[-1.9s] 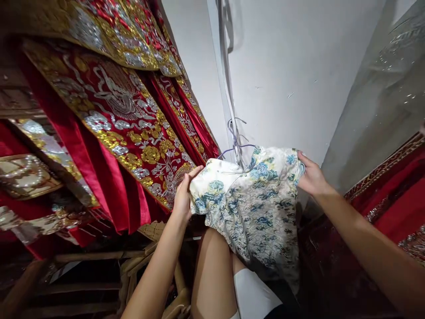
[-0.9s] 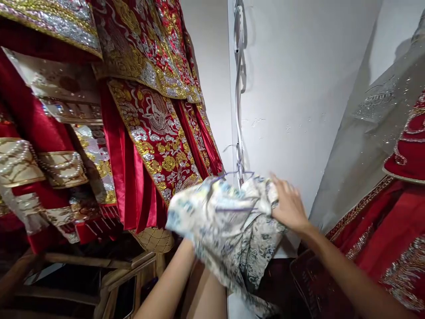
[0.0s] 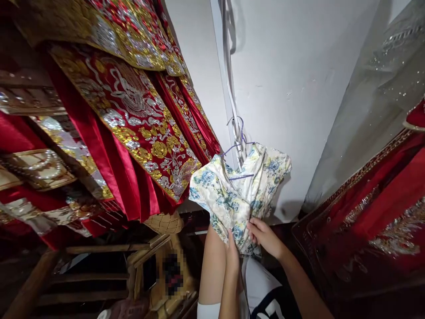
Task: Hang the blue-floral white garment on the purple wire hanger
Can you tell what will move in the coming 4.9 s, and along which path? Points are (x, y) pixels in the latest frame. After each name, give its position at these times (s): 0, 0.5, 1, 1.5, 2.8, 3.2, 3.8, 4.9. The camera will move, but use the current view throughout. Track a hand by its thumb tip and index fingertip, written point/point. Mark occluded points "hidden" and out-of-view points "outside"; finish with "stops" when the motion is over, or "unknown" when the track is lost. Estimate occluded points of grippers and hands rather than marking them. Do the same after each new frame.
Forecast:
blue-floral white garment: (238, 197) (235, 199) (246, 191) (246, 194) (242, 204) (257, 221) (245, 210) (261, 208)
left hand: (232, 227)/(230, 221) (234, 232)/(224, 223) (250, 232)/(245, 222) (256, 237)/(259, 239) (203, 211)/(205, 212) (261, 223)/(265, 217) (218, 214)/(208, 225) (213, 177)/(212, 181)
right hand: (241, 223)/(248, 232) (250, 219)/(256, 229) (248, 230)/(251, 239) (253, 152)/(252, 156) (252, 223)/(257, 234) (254, 190)/(244, 206) (256, 170)/(248, 161) (287, 184)/(272, 176)

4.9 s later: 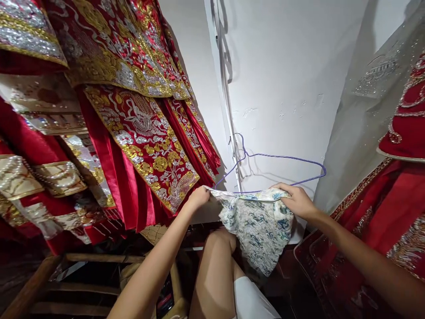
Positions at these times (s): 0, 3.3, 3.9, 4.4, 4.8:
blue-floral white garment: (256, 223) (231, 215) (231, 211) (244, 205) (241, 203)
left hand: (210, 189)/(208, 193) (226, 242)/(231, 237) (217, 242)/(212, 236) (251, 252)/(251, 251) (254, 249)/(255, 252)
right hand: (281, 199)/(266, 191) (248, 245)/(250, 256) (241, 245)/(244, 261) (246, 251)/(242, 259) (242, 195)/(238, 200)

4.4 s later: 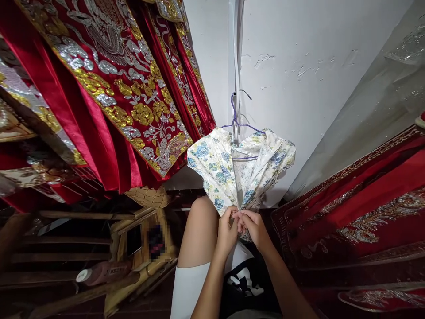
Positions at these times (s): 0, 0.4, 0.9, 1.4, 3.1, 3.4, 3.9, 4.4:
blue-floral white garment: (239, 175) (237, 173) (257, 177) (230, 167) (246, 213) (255, 207) (237, 194) (240, 196)
left hand: (242, 216)/(241, 216) (243, 214)/(244, 216) (236, 159)/(234, 152) (186, 134)/(189, 138) (237, 198)/(239, 207) (237, 231)/(223, 227) (226, 187)/(227, 187) (201, 186)/(190, 190)
right hand: (237, 216)/(233, 222) (242, 165)/(237, 170) (244, 149)/(241, 156) (239, 180)/(239, 188) (244, 182)/(249, 192) (256, 188)/(256, 187) (241, 155)/(236, 149) (262, 167)/(251, 167)

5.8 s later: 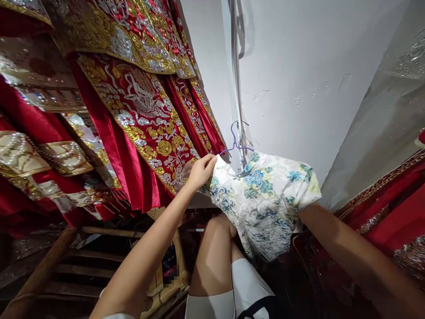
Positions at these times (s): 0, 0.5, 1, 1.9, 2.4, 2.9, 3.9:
blue-floral white garment: (262, 199) (257, 202) (215, 262) (236, 186) (240, 197) (235, 195) (249, 198)
purple wire hanger: (238, 149) (237, 149) (180, 194) (233, 145) (239, 155) stops
left hand: (216, 159)/(217, 164) (211, 166)/(214, 168) (192, 165)/(207, 182) (226, 195)/(225, 188) (231, 219)/(228, 211) (229, 222)/(210, 213) (246, 223)/(248, 224)

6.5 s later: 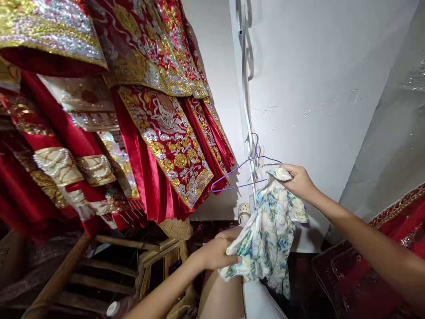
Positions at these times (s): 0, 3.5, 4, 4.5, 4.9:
blue-floral white garment: (269, 232) (262, 220) (244, 210) (247, 210) (256, 207)
right hand: (270, 179)/(279, 180) (276, 235)/(278, 228) (255, 231)/(256, 239) (255, 237)/(258, 247) (259, 246)/(262, 256)

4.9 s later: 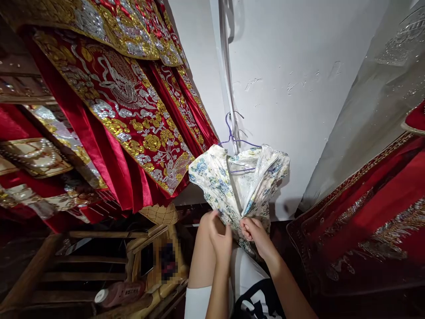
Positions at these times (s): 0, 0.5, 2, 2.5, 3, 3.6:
blue-floral white garment: (239, 188) (246, 190) (234, 204) (253, 212) (254, 246) (230, 203)
left hand: (228, 224)/(220, 215) (248, 230)/(252, 234) unknown
right hand: (242, 222)/(244, 230) (245, 188)/(247, 194) (233, 237)/(238, 250) (247, 210)/(238, 219) (250, 242)/(248, 235) (249, 167)/(248, 170)

